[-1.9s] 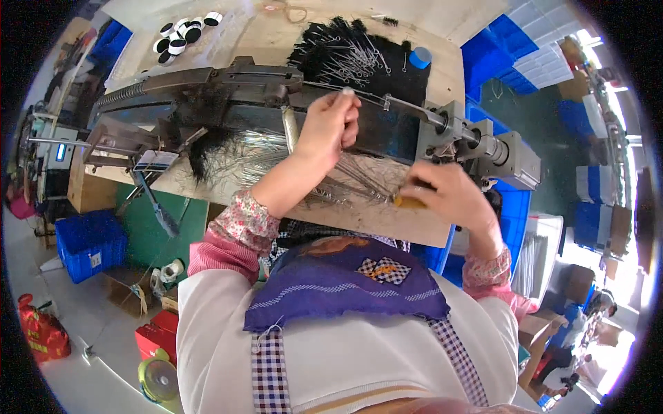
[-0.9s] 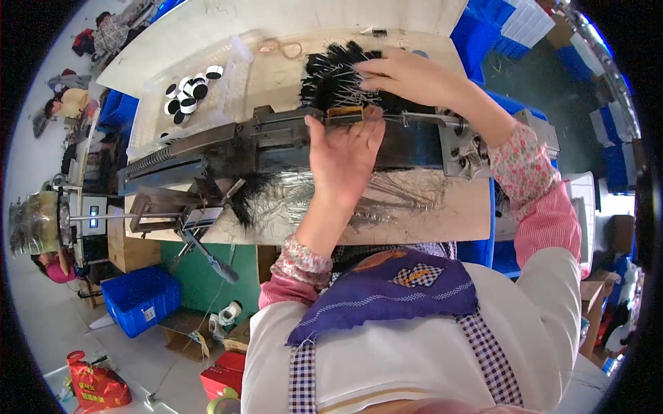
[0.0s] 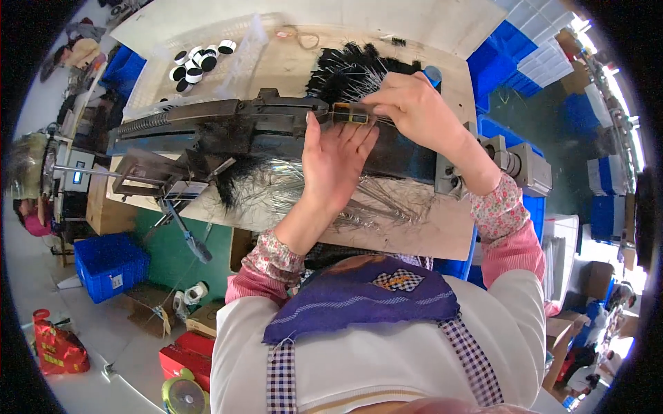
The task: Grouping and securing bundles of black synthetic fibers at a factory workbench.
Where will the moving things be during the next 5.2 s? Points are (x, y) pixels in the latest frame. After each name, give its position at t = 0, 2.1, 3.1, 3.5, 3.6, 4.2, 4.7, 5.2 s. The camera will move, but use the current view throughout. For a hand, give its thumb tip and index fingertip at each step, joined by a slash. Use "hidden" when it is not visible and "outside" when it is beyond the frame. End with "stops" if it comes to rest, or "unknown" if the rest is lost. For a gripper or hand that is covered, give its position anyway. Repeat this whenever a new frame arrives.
small yellow fiber holder: (350, 114) (391, 148) stops
flat gray scraper card: (363, 107) (409, 224) (392, 129) (378, 140) (380, 138) (379, 121) (341, 105) (342, 113)
clamp lever with whitish handle: (328, 164) (328, 164) (328, 164) (279, 138) (257, 155) (257, 155) (257, 154) (280, 141)
cutter lever with blue-gray handle: (195, 245) (149, 257) (194, 249) stops
left hand: (311, 114)/(359, 112) (158, 256)/(132, 260) (342, 183)/(349, 185) (244, 143)/(253, 142) (224, 175)/(238, 167) (367, 129)/(358, 130) (259, 136)/(287, 138) (257, 121)/(294, 121)
right hand: (381, 113)/(371, 104) (406, 229)/(408, 218) (404, 132)/(397, 124) (393, 140)/(387, 132) (394, 138)/(392, 133) (385, 130)/(383, 118) (337, 113)/(338, 105) (340, 113)/(340, 107)

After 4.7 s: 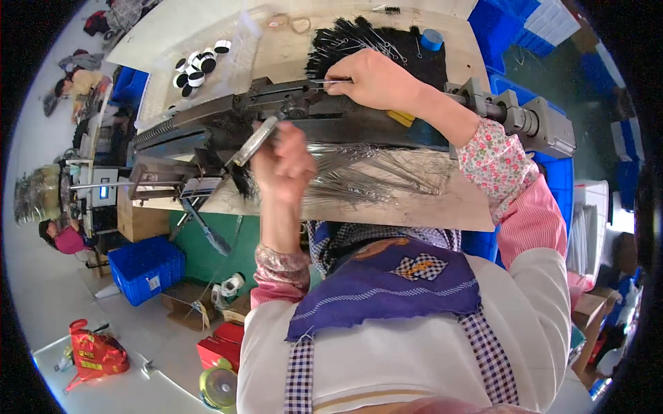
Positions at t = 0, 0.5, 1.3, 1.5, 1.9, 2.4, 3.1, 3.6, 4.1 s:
small yellow fiber holder: (401, 118) (401, 118) (401, 118) (405, 109) (410, 169) (392, 64) (363, 87) (352, 92) (344, 91)
flat gray scraper card: (336, 81) (338, 88) (385, 125) (397, 135) (417, 155) (379, 51) (363, 63) (360, 74) (350, 84)
clamp lever with whitish handle: (255, 141) (267, 125) (316, 133) stops
tuft of black fibers: hidden hidden hidden (239, 163) (275, 135) (343, 92) (351, 89) (350, 92) (341, 91)
left hand: (259, 123)/(283, 121) (248, 110)/(280, 103) (280, 167)/(291, 175) (224, 165)/(243, 165) (306, 129)/(322, 142) (346, 94)/(357, 106) (339, 87)/(383, 83) (308, 98)/(359, 85) (306, 92)/(354, 82)
right hand: (332, 89)/(333, 81) (335, 88)/(335, 83) (382, 147)/(365, 135) (411, 113)/(414, 102) (409, 161)/(420, 149) (409, 60)/(398, 46) (361, 81)/(356, 80) (379, 78)/(368, 67) (373, 90)/(358, 83)

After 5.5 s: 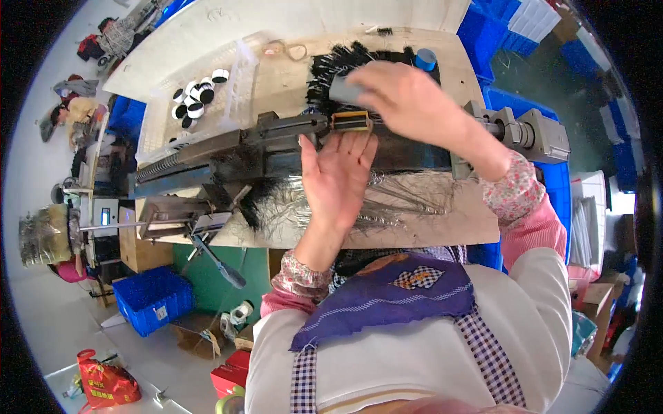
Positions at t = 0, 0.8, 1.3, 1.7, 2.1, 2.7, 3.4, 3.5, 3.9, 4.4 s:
small yellow fiber holder: (351, 121) (365, 129) (391, 148) stops
flat gray scraper card: (347, 90) (429, 179) (454, 215) (504, 187) (462, 167) (388, 139) (377, 123) (361, 130) (312, 129) (349, 92)
clamp lever with whitish handle: (329, 168) (329, 168) (329, 168) (329, 168) (329, 168) (271, 166) (271, 186) stops
cutter lever with blue-gray handle: (230, 274) (230, 274) (205, 249) (205, 266) (230, 274) stops
thin looped metal wire: hidden hidden (420, 200) (465, 201) hidden hidden hidden hidden hidden hidden
left hand: (299, 136)/(353, 126) (351, 138)/(360, 131) (258, 235)/(231, 220) (224, 261)/(196, 262) (339, 217)/(347, 219) (237, 179)/(241, 169) (366, 135)/(359, 137) (337, 143)/(336, 140) (327, 188)/(349, 197) (341, 173)/(363, 185)
right hand: (363, 93)/(354, 83) (417, 188)/(413, 172) (445, 221)/(448, 211) (483, 181)/(488, 173) (404, 145)/(389, 130) (410, 137)/(395, 128) (387, 127)/(383, 118) (370, 130)/(363, 124) (318, 133)/(316, 121) (350, 102)/(345, 90)

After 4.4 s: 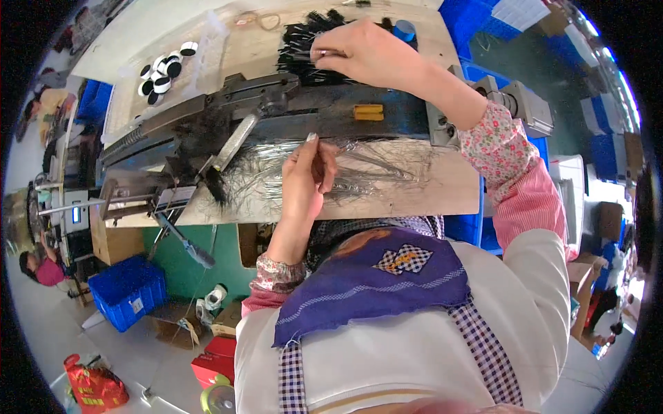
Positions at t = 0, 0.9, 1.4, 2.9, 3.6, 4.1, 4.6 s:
small yellow fiber holder: (369, 112) (369, 112) hidden (331, 80) (328, 85) (324, 83) (317, 83)
flat gray scraper card: (322, 55) (295, 85) (367, 111) (340, 48) (335, 65) (328, 74) (374, 115)
clamp lever with whitish handle: (235, 142) (297, 125) (307, 138) stops
tuft of black fibers: hidden hidden (212, 174) (324, 78) (327, 87) (324, 85) (317, 85)
left hand: (312, 138)/(335, 151) (321, 130)/(316, 122) (197, 176)/(216, 172) (325, 85)/(339, 94) (282, 97)/(334, 78) (279, 90)/(329, 76) (266, 92)/(320, 78)
right hand: (322, 64)/(318, 53) (308, 90)/(307, 82) (378, 107)/(372, 94) (338, 71)/(328, 65) (354, 65)/(343, 56) (352, 72)/(342, 65) (354, 93)/(351, 78)

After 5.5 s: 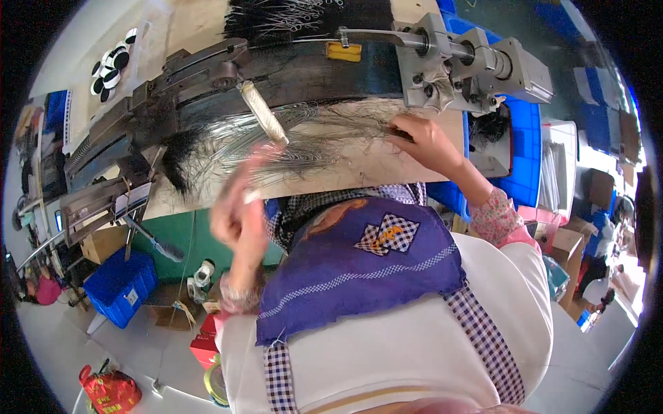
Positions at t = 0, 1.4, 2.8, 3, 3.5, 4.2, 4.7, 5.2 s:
small yellow fiber holder: (343, 51) (343, 51) hidden hidden hidden (409, 138) (278, 41) (266, 42)
flat gray scraper card: (401, 134) (309, 53) (255, 38) (244, 49) (332, 44) (420, 119) (290, 14) outside
clamp lever with whitish handle: (263, 113) (229, 92) (168, 122) (240, 111) (248, 113) stops
tuft of black fibers: hidden hidden hidden hidden (160, 157) (284, 40) (269, 41) (268, 46)
left hand: (264, 181)/(250, 144) (235, 105)/(256, 115) (161, 102)/(190, 93) (246, 100)/(256, 93) (151, 165)/(168, 157) (293, 40)/(307, 56) (268, 46)/(290, 57) (216, 56)/(297, 34)
right hand: (390, 136)/(393, 126) (333, 50)/(317, 38) (252, 47)/(251, 37) (251, 49)/(251, 41) (356, 46)/(348, 30) (405, 119)/(410, 108) (286, 32)/(273, 26) (304, 8)/outside

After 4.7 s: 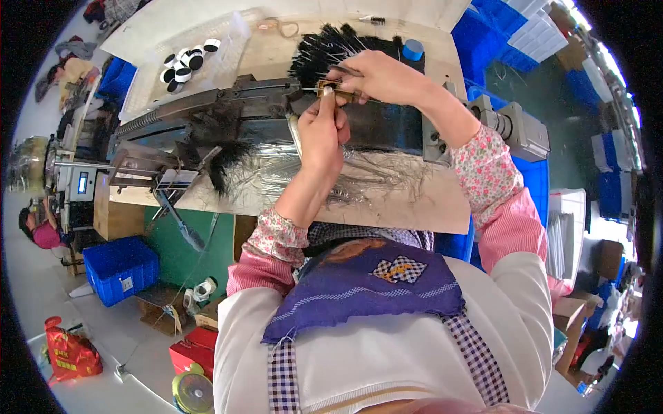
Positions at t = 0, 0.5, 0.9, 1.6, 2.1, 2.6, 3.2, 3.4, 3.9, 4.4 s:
small yellow fiber holder: (335, 90) (326, 88) (326, 89) (322, 88) (312, 84) (368, 118) (377, 116) stops
flat gray scraper card: (347, 70) (357, 51) (332, 84) (337, 57) hidden hidden (458, 171) (461, 160) (381, 86) (361, 91)
cutter lever with blue-gray handle: (190, 235) (190, 235) (190, 235) (190, 235) (190, 235) (190, 235) (155, 246) (172, 208) (190, 231) (190, 231)
left hand: (327, 92)/(341, 105) (288, 88)/(349, 88) (283, 96)/(337, 86) (279, 91)/(333, 84) (278, 84)/(322, 77) (335, 116)/(354, 113) (166, 241)/(142, 239) (208, 214)/(181, 208) (299, 162)/(305, 164) (228, 157)/(239, 149)
right hand: (342, 85)/(333, 77) (358, 69)/(344, 50) (350, 84)/(337, 77) (347, 74)/(340, 62) (337, 100)/(337, 88) (398, 197)/(400, 189) (435, 162)/(438, 158) (432, 153)/(434, 150) (389, 97)/(382, 86) (375, 88)/(369, 80)

